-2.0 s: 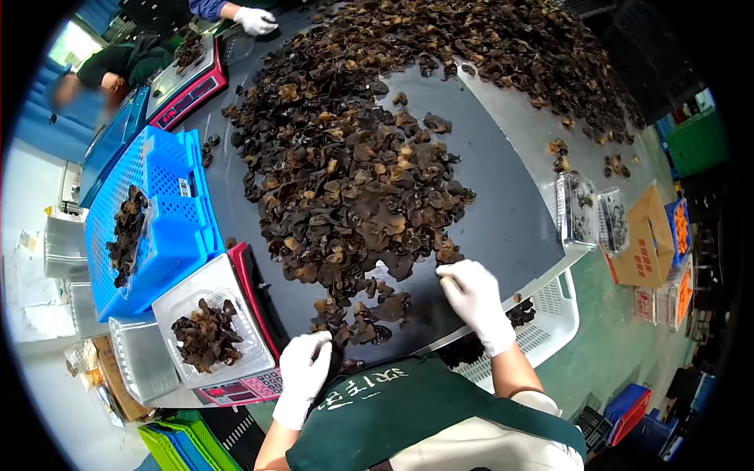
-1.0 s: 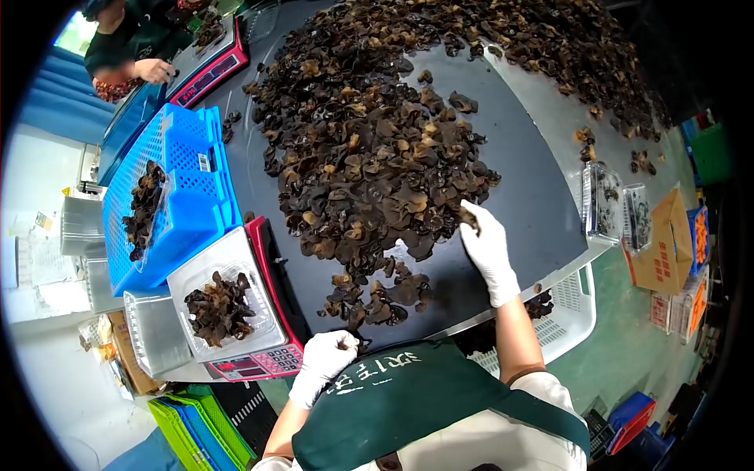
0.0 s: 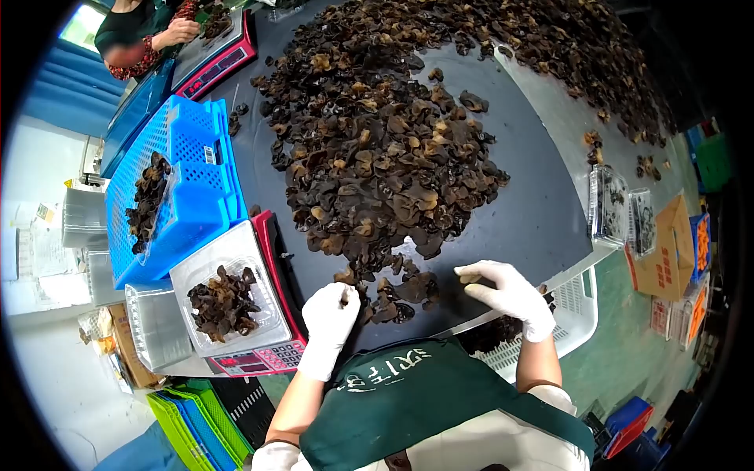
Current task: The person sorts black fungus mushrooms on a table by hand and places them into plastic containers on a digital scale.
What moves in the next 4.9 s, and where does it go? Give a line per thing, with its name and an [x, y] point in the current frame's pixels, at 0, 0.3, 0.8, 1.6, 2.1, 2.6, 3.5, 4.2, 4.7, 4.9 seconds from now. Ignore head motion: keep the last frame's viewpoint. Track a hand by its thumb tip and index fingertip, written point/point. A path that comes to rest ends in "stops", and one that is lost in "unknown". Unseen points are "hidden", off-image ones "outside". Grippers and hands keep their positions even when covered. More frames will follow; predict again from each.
handful of black fungus: [386, 300] [386, 300] [404, 303] [379, 306] [357, 322] [221, 306] hidden hidden hidden hidden
small clump of black fungus: hidden hidden hidden hidden hidden [353, 324] [384, 308] [375, 303] [196, 306] hidden
left hand: [356, 293]/[350, 295] [365, 296]/[355, 281] [413, 329]/[412, 310] [360, 309]/[356, 290] [369, 327]/[359, 287] [256, 315]/[242, 306] [373, 332]/[367, 300] [385, 309]/[384, 289] [236, 314]/[202, 294] [218, 327]/[175, 314]
right hand: [468, 291]/[460, 272] [438, 276]/[434, 265] [472, 267]/[461, 268] [416, 282]/[403, 265] [366, 339]/[350, 296] [372, 323]/[363, 281] [454, 309]/[457, 266] [441, 261]/[429, 253] [399, 290]/[391, 267] [405, 290]/[398, 266]

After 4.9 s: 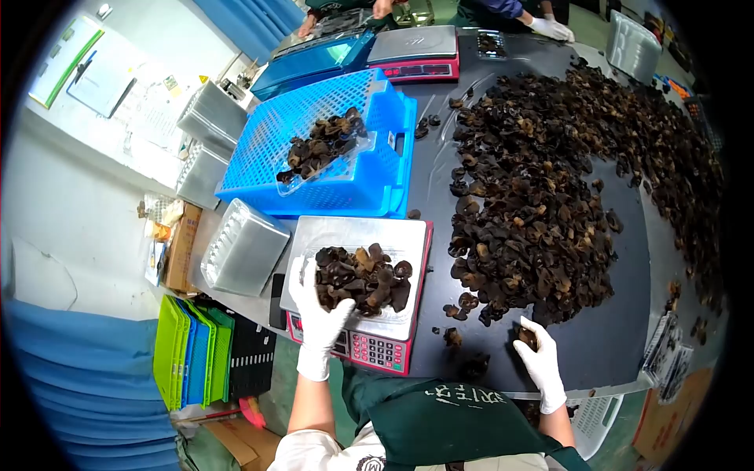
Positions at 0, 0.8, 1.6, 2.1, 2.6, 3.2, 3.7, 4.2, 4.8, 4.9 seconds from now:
clear plastic container of black fungus: [359, 280] [359, 279] [331, 182] [313, 120] [313, 120] [313, 120] [313, 120] hidden hidden hidden
clear plastic container: hidden hidden hidden hidden hidden [218, 246] [356, 271] [372, 278] stops
left hand: [349, 296]/[311, 260] [300, 292]/[298, 280] [287, 225]/[289, 216] [282, 183]/[279, 178] [227, 254]/[226, 251] [197, 241]/[195, 241] [333, 311]/[336, 305] [449, 361]/[460, 342] [456, 362]/[462, 350] [463, 362]/[470, 352]
right hand: [515, 344]/[519, 322] [416, 312]/[428, 277] [388, 168]/[389, 155] [377, 142]/[382, 134] [555, 273]/[549, 261] [528, 335]/[525, 324] [438, 337]/[441, 333] [527, 357]/[521, 353] [542, 375]/[546, 361] [546, 376]/[546, 367]

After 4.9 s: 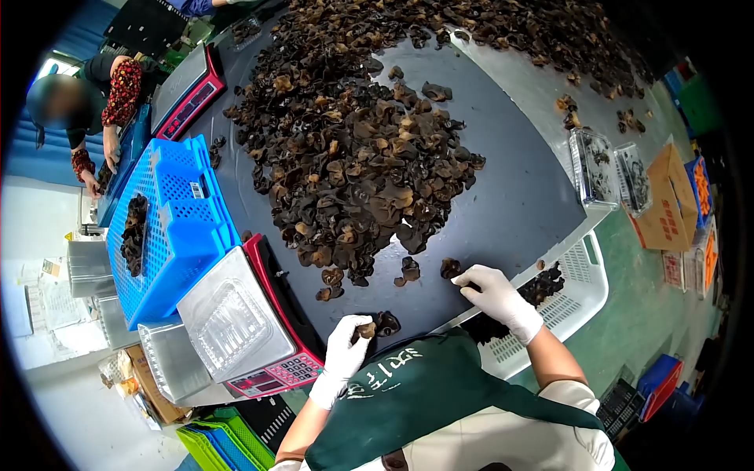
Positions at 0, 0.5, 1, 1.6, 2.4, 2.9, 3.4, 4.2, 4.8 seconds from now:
bunch of black fungus pieces: hidden hidden hidden [385, 277] [385, 291] [379, 295] [379, 296] [384, 294] [431, 254]
left hand: [368, 333]/[366, 321] [423, 351]/[432, 321] [372, 300]/[365, 281] [375, 302]/[343, 269] [342, 274]/[333, 254] [346, 315]/[339, 291] [379, 325]/[328, 285] [373, 318]/[365, 303] [340, 278]/[331, 253]
right hand: [464, 291]/[458, 282] [476, 268]/[468, 264] [416, 271]/[413, 245] [411, 293]/[406, 258] [406, 289]/[404, 248] [409, 308]/[395, 267] [414, 325]/[399, 265] [395, 294]/[385, 286] [439, 245]/[420, 247]

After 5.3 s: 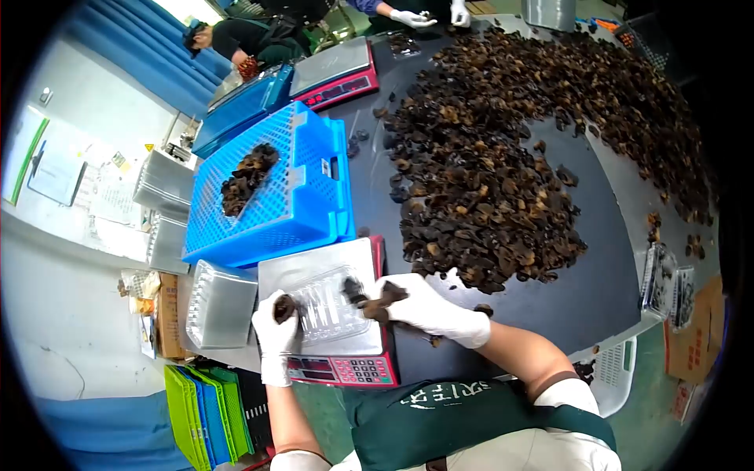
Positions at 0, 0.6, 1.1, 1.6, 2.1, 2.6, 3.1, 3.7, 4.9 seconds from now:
bunch of black fungus pieces: [375, 299] [305, 307] [332, 301] stops
left hand: [291, 308]/[283, 295] [305, 342]/[266, 299] [338, 319]/[339, 311] [353, 309]/[354, 306] [350, 310]/[354, 308] [349, 309]/[351, 308] [463, 314]/[466, 301] [448, 354]/[436, 315] [456, 354]/[455, 324]
right hand: [373, 311]/[372, 309] [353, 319]/[337, 285] [501, 347]/[499, 341] [496, 356]/[490, 347] [497, 303]/[497, 286] [492, 312]/[493, 298] [515, 300]/[512, 295] [471, 284]/[473, 284] [466, 295]/[468, 287]

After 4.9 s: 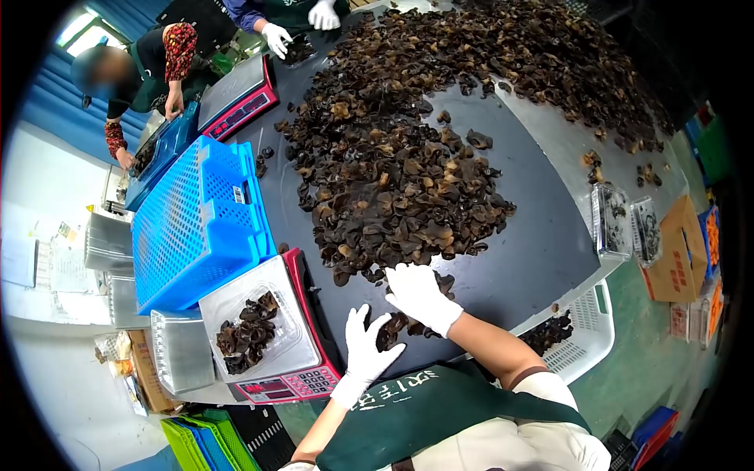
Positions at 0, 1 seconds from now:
left hand: [400, 347]/[389, 318] [382, 288]/[378, 289]
right hand: [391, 287]/[392, 279] [511, 326]/[513, 312]

